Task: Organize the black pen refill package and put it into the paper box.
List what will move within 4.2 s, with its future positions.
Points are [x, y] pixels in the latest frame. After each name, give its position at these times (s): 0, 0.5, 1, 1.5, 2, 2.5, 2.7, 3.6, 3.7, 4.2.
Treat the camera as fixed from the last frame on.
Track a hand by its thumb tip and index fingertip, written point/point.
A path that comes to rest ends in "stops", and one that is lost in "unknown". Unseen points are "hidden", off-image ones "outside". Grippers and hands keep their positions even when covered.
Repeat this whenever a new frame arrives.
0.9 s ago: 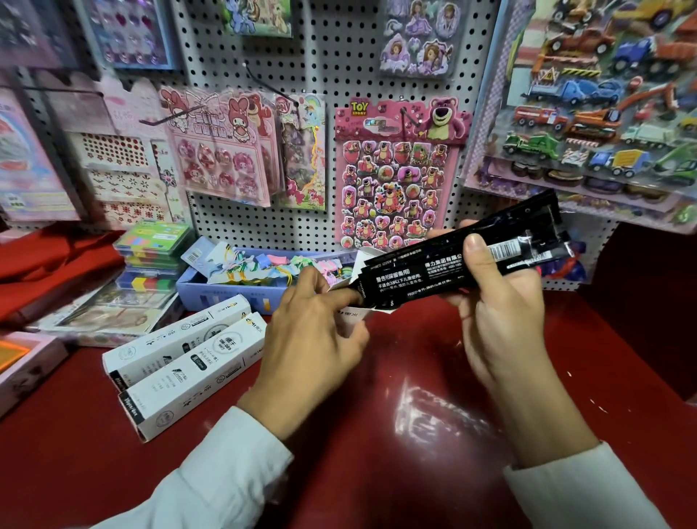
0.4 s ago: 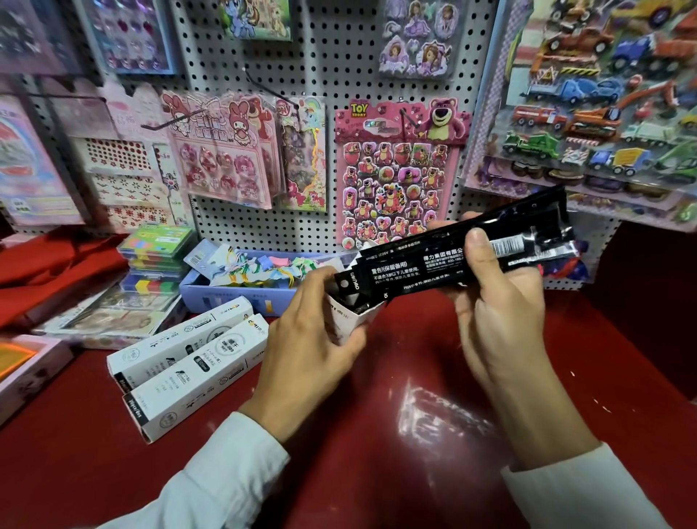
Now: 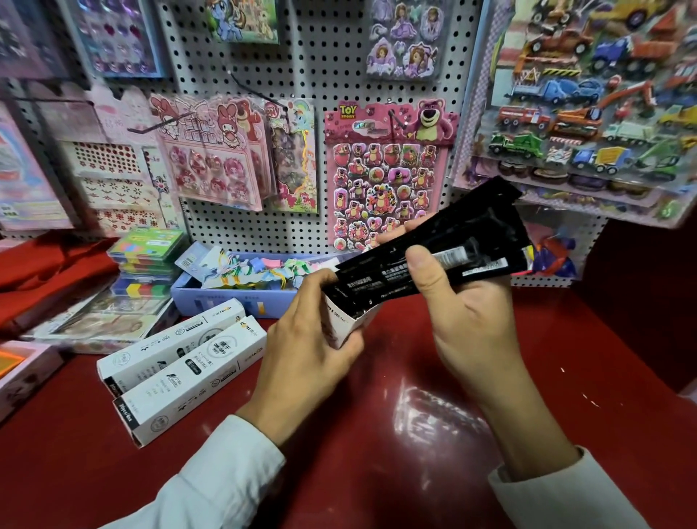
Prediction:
white paper refill box: [344, 319] [346, 324] [345, 327] [342, 334] [348, 330] [358, 337] [361, 357] [278, 309] [287, 315] [280, 317]
bunch of black refill packets: [430, 253] [383, 267] [365, 283] [342, 286] hidden hidden hidden hidden hidden hidden
single black refill packet: hidden hidden hidden hidden hidden hidden hidden [364, 323] [370, 341] [413, 313]
left hand: [367, 329]/[341, 277] [368, 337]/[345, 270] [382, 343]/[348, 289] [370, 328]/[351, 322] [370, 336]/[354, 308] [381, 363]/[361, 309] [385, 375]/[374, 323] [266, 270]/[273, 278] [274, 273]/[278, 284] [273, 281]/[278, 286]
right hand: [409, 251]/[394, 254] [368, 269]/[376, 250] [365, 280]/[361, 249] [353, 305]/[351, 285] [346, 328]/[349, 285] [374, 314]/[350, 304] [386, 326]/[368, 324] [352, 356]/[354, 326] [351, 350]/[356, 340] [397, 326]/[397, 317]

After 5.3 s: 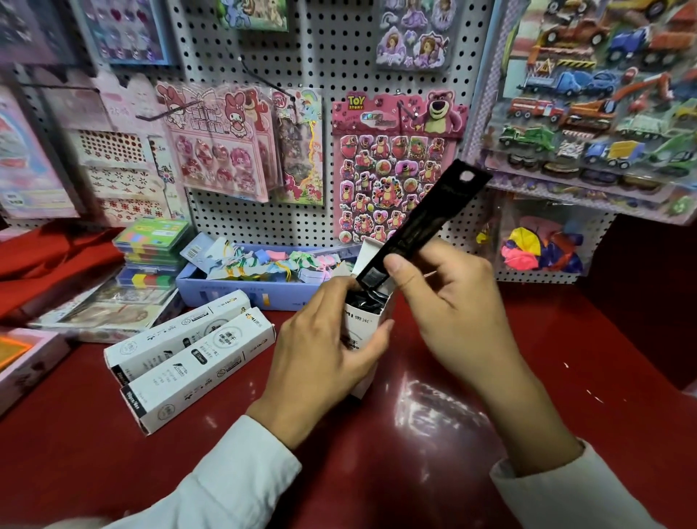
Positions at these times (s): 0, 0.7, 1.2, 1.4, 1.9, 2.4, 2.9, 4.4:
white paper refill box: [364, 327] [381, 335] [380, 336] [378, 339] [374, 334] [362, 324] [351, 324] [382, 376]
single black refill packet: [423, 227] [407, 274] [404, 307] hidden hidden hidden hidden hidden
white paper refill box: [200, 368] [200, 368] [200, 368] [200, 368] [200, 368] [200, 368] [200, 368] [307, 415]
white paper refill box: [175, 334] [175, 334] [175, 334] [175, 334] [175, 334] [175, 334] [175, 334] [269, 399]
left hand: [391, 323]/[361, 287] [406, 336]/[382, 307] [402, 347]/[384, 312] [398, 355]/[384, 317] [388, 343]/[374, 303] [387, 329]/[354, 267] [377, 322]/[329, 254] [285, 487]/[304, 355]
right hand: [395, 256]/[393, 271] [387, 279]/[415, 284] [396, 310]/[397, 325] [382, 322]/[395, 352] [364, 326]/[378, 320] [391, 293]/[392, 262] [367, 296]/[353, 273] [396, 371]/[402, 331]

